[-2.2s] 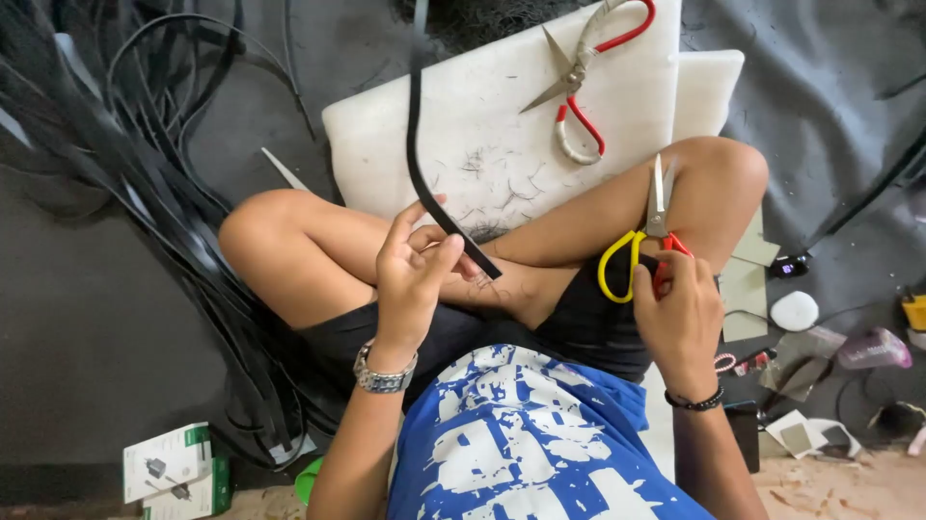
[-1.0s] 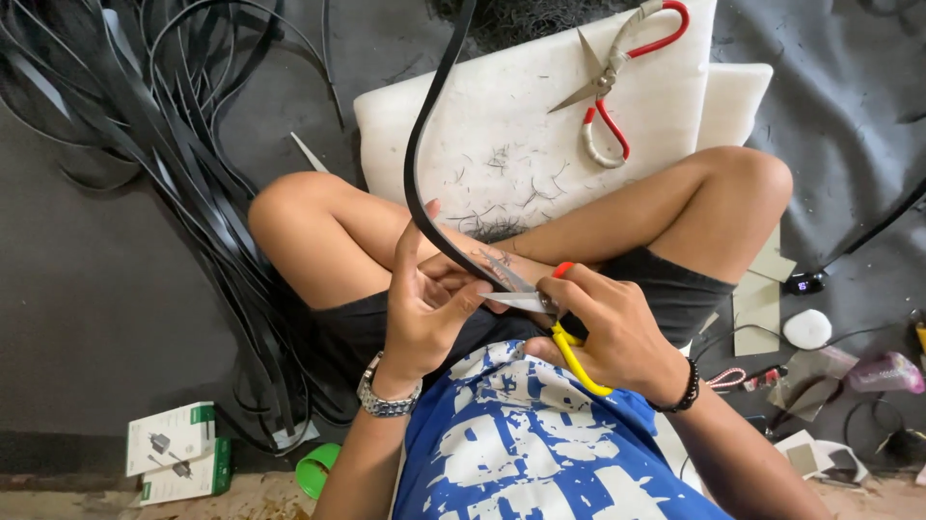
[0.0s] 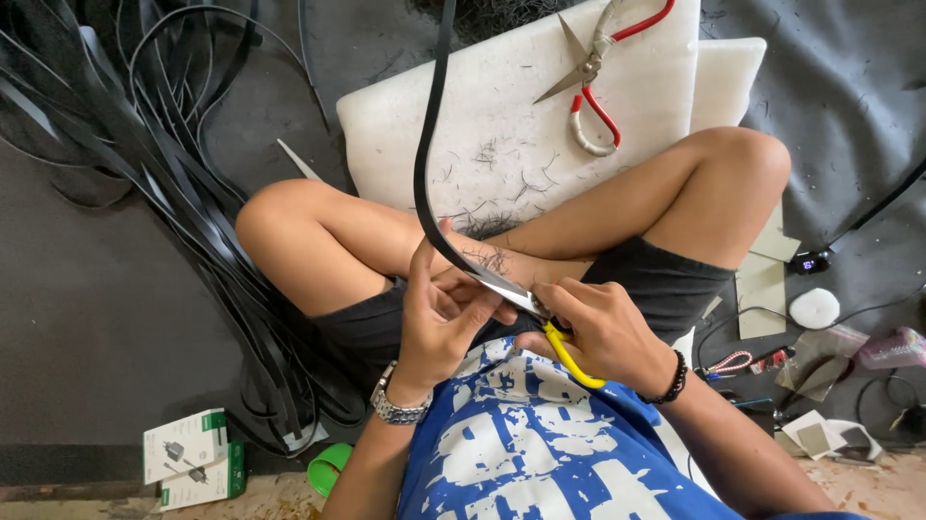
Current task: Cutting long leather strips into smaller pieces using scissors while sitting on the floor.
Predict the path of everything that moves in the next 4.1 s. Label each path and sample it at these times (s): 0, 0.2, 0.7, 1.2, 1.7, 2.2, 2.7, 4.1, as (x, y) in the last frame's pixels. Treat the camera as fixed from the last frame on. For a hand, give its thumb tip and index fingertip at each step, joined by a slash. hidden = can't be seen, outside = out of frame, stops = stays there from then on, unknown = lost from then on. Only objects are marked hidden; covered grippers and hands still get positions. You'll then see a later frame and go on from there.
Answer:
black leather strip: (422, 159) (423, 158) (438, 158) (390, 149) (422, 151) (413, 160) (458, 145) (471, 144)
scissors with yellow and red handles: (541, 309) (540, 309) (556, 308) (549, 320) (546, 312) (591, 276) (767, 222) (733, 245)
scissors with red handles wrapped in white: (590, 71) (590, 71) (590, 71) (590, 71) (590, 71) (590, 71) (590, 71) (611, 103)
left hand: (494, 296)/(439, 217) (494, 296)/(440, 219) (508, 299)/(459, 219) (450, 249)/(400, 185) (478, 266)/(428, 205) (467, 269)/(420, 209) (485, 271)/(448, 210) (491, 278)/(464, 220)
right hand: (520, 339)/(528, 300) (524, 340)/(529, 302) (526, 317)/(521, 302) (535, 327)/(537, 317) (529, 322)/(529, 298) (556, 280)/(575, 275) (708, 246)/(742, 219) (601, 137)/(609, 56)

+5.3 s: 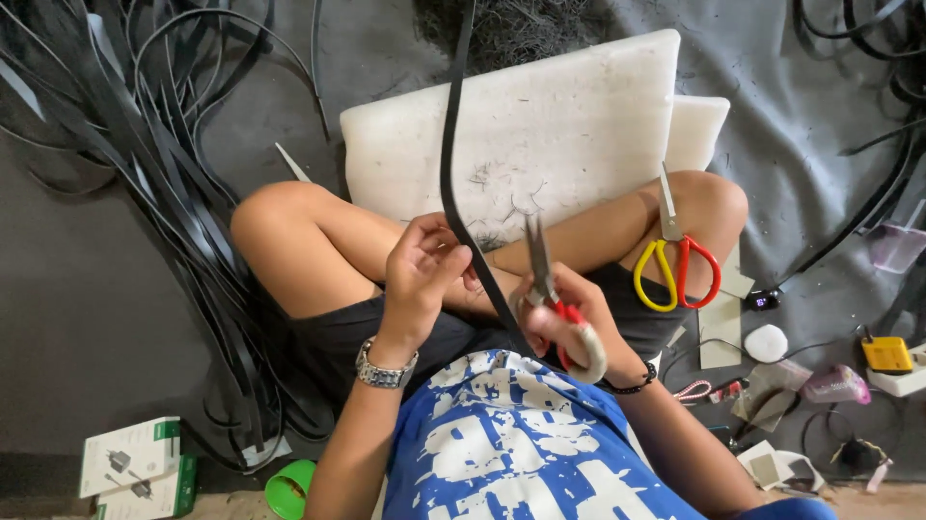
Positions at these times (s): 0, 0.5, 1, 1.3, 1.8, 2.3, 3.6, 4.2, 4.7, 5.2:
black leather strip: (446, 181) (467, 188) (468, 194) (465, 199) (469, 203) (472, 204) (459, 210) (471, 212) (484, 216) (426, 206)
scissors with red handles wrapped in white: (551, 300) (546, 307) (550, 309) (551, 309) (549, 308) (580, 311) (556, 313) (555, 311) (581, 320) (585, 335)
left hand: (464, 253)/(456, 221) (495, 266)/(483, 241) (495, 267)/(484, 245) (489, 272)/(477, 250) (499, 281)/(488, 258) (482, 270)/(477, 247) (484, 268)/(477, 250) (501, 281)/(491, 264) (490, 266)/(487, 252) (461, 241)/(445, 223)
right hand: (526, 314)/(522, 292) (529, 316)/(526, 290) (541, 319)/(534, 305) (540, 315)/(543, 307) (537, 316)/(546, 313) (538, 318)/(555, 332) (545, 323)/(553, 321) (543, 322)/(553, 322) (544, 329)/(554, 333) (554, 344)/(567, 344)

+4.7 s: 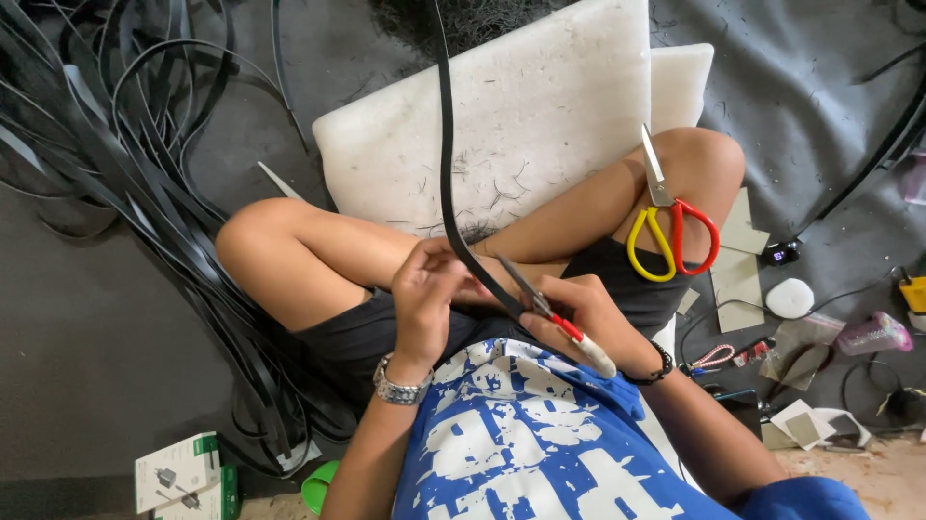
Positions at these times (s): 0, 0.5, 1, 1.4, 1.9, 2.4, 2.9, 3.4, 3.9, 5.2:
black leather strip: (447, 209) (385, 208) (427, 230) (423, 230) (433, 231) (432, 231) (424, 231) (458, 245) (457, 249) (458, 232)
scissors with red handles wrapped in white: (546, 308) (557, 321) (527, 303) (528, 303) (527, 297) (543, 281) (558, 297) (532, 297) (528, 297) (563, 274)
left hand: (461, 260)/(460, 245) (424, 239)/(408, 223) (454, 256)/(442, 241) (457, 258)/(443, 245) (458, 259)/(448, 246) (454, 252)/(444, 238) (441, 248)/(432, 231) (468, 259)/(459, 246) (462, 261)/(454, 251) (447, 227)/(440, 210)
right hand: (518, 319)/(530, 321) (534, 332)/(549, 330) (520, 313)/(517, 299) (529, 312)/(527, 308) (526, 302)/(523, 302) (515, 283)/(530, 298) (534, 303)/(544, 292) (518, 308)/(530, 301) (515, 307)/(529, 302) (535, 278)/(557, 276)

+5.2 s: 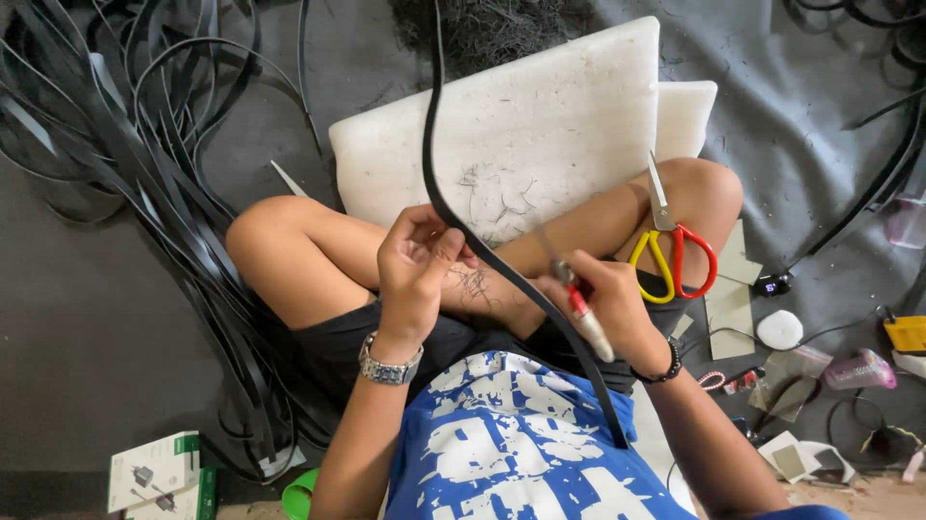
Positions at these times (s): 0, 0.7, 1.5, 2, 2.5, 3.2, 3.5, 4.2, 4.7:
black leather strip: (470, 238) (454, 245) (469, 254) (429, 237) (439, 228) (451, 248) (446, 249) (463, 258) (441, 244)
scissors with red handles wrapped in white: (569, 285) (532, 299) (542, 297) (559, 312) (581, 325) (533, 302) (531, 304) (546, 303) (549, 325)
left hand: (460, 232)/(454, 216) (467, 256)/(459, 244) (482, 274)/(476, 260) (417, 235)/(413, 215) (432, 228)/(427, 210) (468, 257)/(464, 251) (468, 260)/(463, 253) (485, 280)/(480, 273) (426, 237)/(425, 219)
right hand: (541, 287)/(563, 286) (530, 311)/(547, 313) (514, 303)/(531, 313) (531, 316)/(538, 328) (560, 336)/(563, 335) (518, 317)/(520, 296) (522, 316)/(527, 303) (524, 307)/(529, 320) (524, 332)/(538, 349)

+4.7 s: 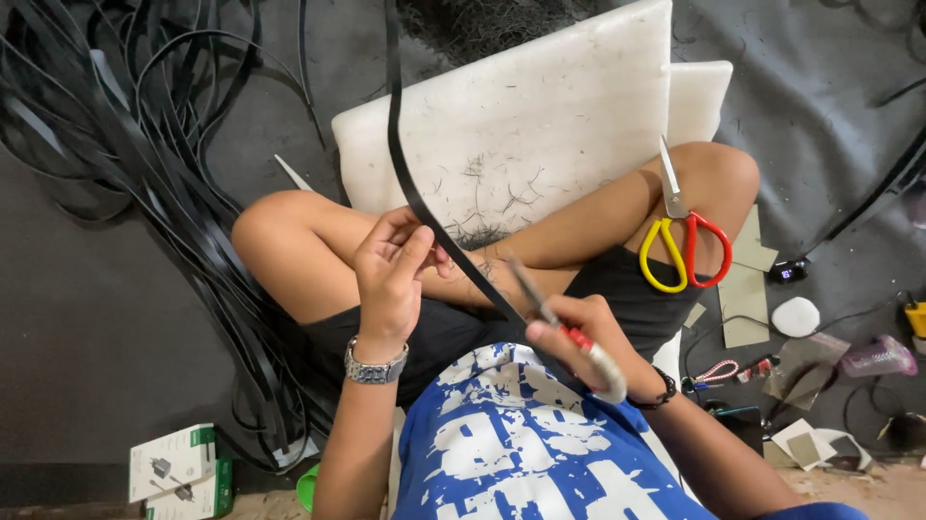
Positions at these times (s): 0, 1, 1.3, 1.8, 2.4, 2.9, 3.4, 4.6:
black leather strip: (443, 238) (454, 250) (459, 254) (444, 250) (446, 252) (456, 257) stops
scissors with red handles wrapped in white: (554, 321) (525, 300) (525, 300) (543, 304) (523, 303) (524, 299) (532, 305) (525, 300)
left hand: (428, 231)/(427, 212) (465, 261)/(465, 251) (472, 267)/(471, 258) (435, 248)/(432, 234) (455, 257)/(452, 249) (466, 268)/(462, 260) stops
right hand: (529, 328)/(542, 345) (520, 308)/(527, 302) (521, 305)/(526, 302) (510, 308)/(526, 321) (511, 308)/(519, 299) (512, 304)/(526, 299) (510, 314)/(523, 320) (517, 303)/(522, 300)

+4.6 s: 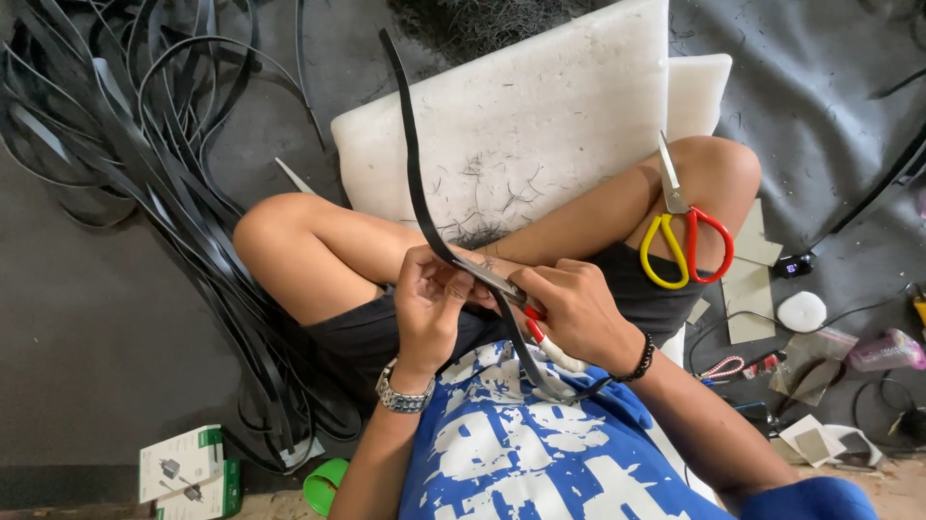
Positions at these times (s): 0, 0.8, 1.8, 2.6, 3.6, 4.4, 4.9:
black leather strip: (456, 261) (459, 276) (496, 293) (500, 303) (507, 310) (518, 323) (517, 329)
scissors with red handles wrapped in white: (522, 299) (546, 301) (522, 296) (535, 287) (522, 294) stops
left hand: (464, 269)/(459, 260) (430, 249)/(426, 231) (453, 266)/(448, 256) (459, 274)/(458, 266) (434, 249)/(422, 238) (460, 269)/(447, 254) (468, 276)/(457, 260)
right hand: (514, 302)/(519, 298) (517, 306)/(527, 321) (517, 295)/(508, 291) (509, 293)/(533, 295) (503, 312)/(506, 288) (524, 298)/(520, 297) (526, 299)/(521, 301)

